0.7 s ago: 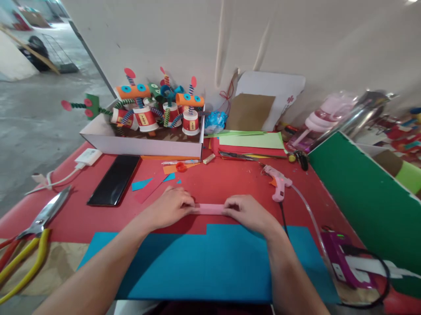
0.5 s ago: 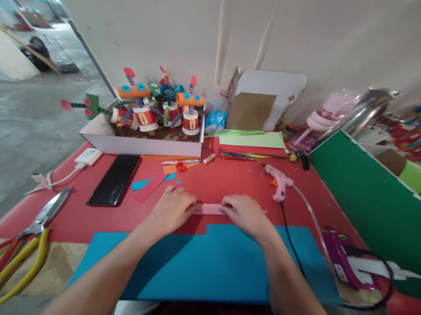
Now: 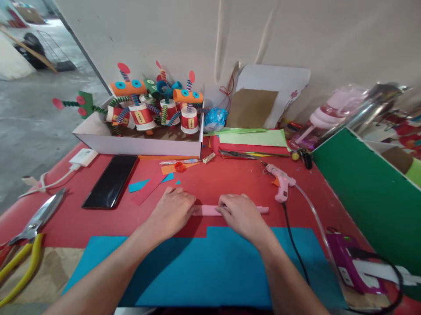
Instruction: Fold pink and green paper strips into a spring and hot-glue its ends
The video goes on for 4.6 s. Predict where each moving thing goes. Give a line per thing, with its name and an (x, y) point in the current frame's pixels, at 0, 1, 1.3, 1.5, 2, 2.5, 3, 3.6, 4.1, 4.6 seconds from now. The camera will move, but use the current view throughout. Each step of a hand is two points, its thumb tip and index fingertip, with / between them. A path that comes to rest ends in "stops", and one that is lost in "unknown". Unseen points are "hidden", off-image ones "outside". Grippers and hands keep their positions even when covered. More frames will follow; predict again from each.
left hand: (195, 202)/(190, 211) (196, 201)/(193, 206) (193, 200)/(191, 206) (193, 201)/(195, 204) (198, 208)/(212, 209) (199, 209)/(211, 209) (198, 213)/(214, 210) (203, 217)/(217, 211) (204, 219)/(216, 213) (205, 221)/(213, 215)
right hand: (217, 207)/(221, 211) (218, 206)/(221, 210) (218, 206)/(221, 210) (218, 206)/(221, 210) (241, 208)/(240, 212) (252, 212)/(249, 215) (254, 209)/(255, 213) (254, 207)/(254, 210) (258, 205)/(259, 206) (210, 255)/(216, 216)

